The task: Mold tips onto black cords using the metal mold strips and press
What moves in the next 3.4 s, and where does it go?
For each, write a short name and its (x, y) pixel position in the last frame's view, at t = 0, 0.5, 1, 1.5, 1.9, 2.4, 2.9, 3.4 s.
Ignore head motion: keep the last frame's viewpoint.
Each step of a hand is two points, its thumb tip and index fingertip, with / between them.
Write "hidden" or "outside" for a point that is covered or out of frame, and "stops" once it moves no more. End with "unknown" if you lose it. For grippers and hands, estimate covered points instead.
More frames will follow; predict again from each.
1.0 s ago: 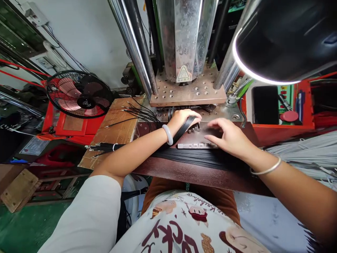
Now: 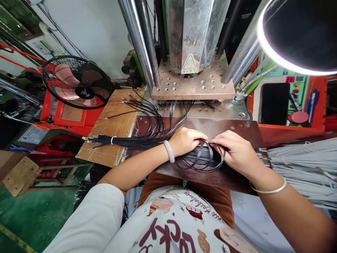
bunch of black cords: (200, 156) (202, 161) (202, 159) (207, 160) (201, 159) stops
left hand: (200, 138)/(207, 140) (200, 143)/(199, 143) (196, 140)/(200, 142) (193, 138)/(191, 140) (193, 138)/(195, 141) (193, 143)/(199, 144) (175, 127)/(182, 123) (176, 127)/(182, 123)
right hand: (214, 143)/(208, 146) (213, 145)/(207, 145) (228, 137)/(225, 133) (223, 142)/(216, 144) (221, 145)/(219, 145) (247, 141)/(240, 137) (259, 153)/(258, 153) (258, 148)/(259, 150)

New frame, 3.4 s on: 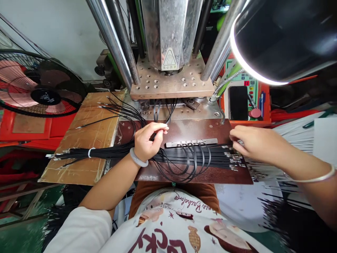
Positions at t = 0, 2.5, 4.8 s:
metal mold strip: (192, 143) (192, 143) (166, 96)
bunch of black cords: (162, 112) (169, 130) (131, 131)
bunch of black cords: (189, 162) (189, 162) (166, 122)
left hand: (162, 132)/(168, 128) (162, 110)/(156, 113) (155, 104)/(165, 94)
right hand: (232, 142)/(233, 144) (221, 128)/(214, 118) (178, 101)/(173, 95)

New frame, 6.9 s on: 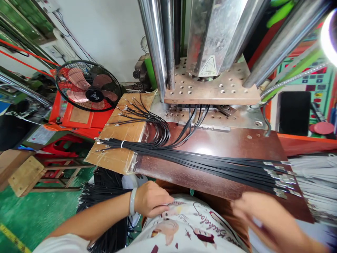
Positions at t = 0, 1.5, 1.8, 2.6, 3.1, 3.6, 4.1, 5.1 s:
metal mold strip: (204, 126) (204, 126) (204, 126) (214, 147) (227, 151) stops
bunch of black cords: hidden (237, 157) (242, 157) (197, 135) (200, 132) (223, 155) (219, 168) (218, 166)
left hand: (167, 205)/(174, 198) (226, 163)/(216, 159) (238, 163)/(226, 162) (221, 122)/(221, 123) (218, 128)/(222, 124) (219, 137)/(227, 138) (220, 146)/(223, 149) (206, 138)/(212, 140)
right hand: (235, 208)/(226, 205) (329, 162)/(320, 156) (278, 164)/(278, 150) (225, 150)/(221, 146) (218, 134)/(216, 139) (241, 150)/(235, 149) (236, 155)/(226, 153) (245, 150)/(240, 145)

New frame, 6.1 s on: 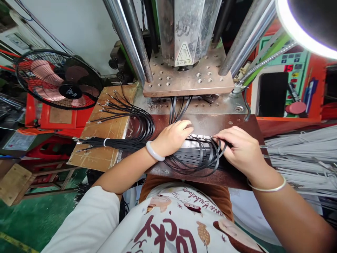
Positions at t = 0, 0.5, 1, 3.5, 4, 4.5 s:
metal mold strip: (200, 138) (200, 138) (200, 138) (200, 138) (183, 86) (180, 83)
bunch of black cords: (203, 157) (200, 156) (201, 157) (211, 159) (187, 118) (175, 113)
left hand: (188, 133)/(192, 131) (184, 132)/(189, 134) (190, 139)/(195, 138) (75, 83)/(74, 84) (163, 97)/(168, 94) (167, 88)/(178, 79)
right hand: (219, 139)/(212, 141) (231, 134)/(227, 128) (230, 136)/(224, 137) unknown

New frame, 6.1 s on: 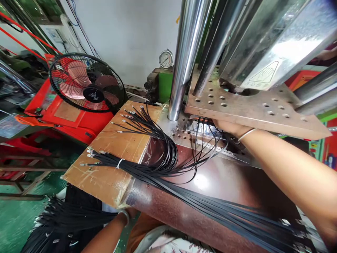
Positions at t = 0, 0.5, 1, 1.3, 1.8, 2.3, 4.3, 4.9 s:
bunch of black cords: hidden hidden hidden hidden hidden hidden (230, 201) (257, 205)

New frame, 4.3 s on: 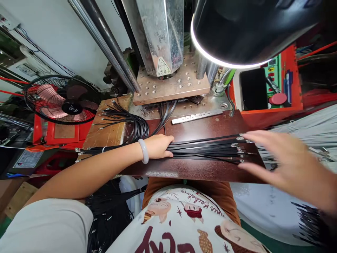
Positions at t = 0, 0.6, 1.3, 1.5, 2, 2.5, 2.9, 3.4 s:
metal mold strip: (196, 117) (196, 117) (189, 122) (187, 124) (197, 138) stops
bunch of black cords: (192, 145) (202, 139) (182, 144) (162, 120) (170, 123) (187, 150) (194, 157) (188, 154)
left hand: (171, 155)/(171, 147) (195, 145)/(186, 142) (194, 130)/(204, 131) (184, 104)/(187, 103) (185, 112)/(186, 114) (185, 133)/(194, 135) (193, 142)/(194, 143) (181, 134)/(186, 137)

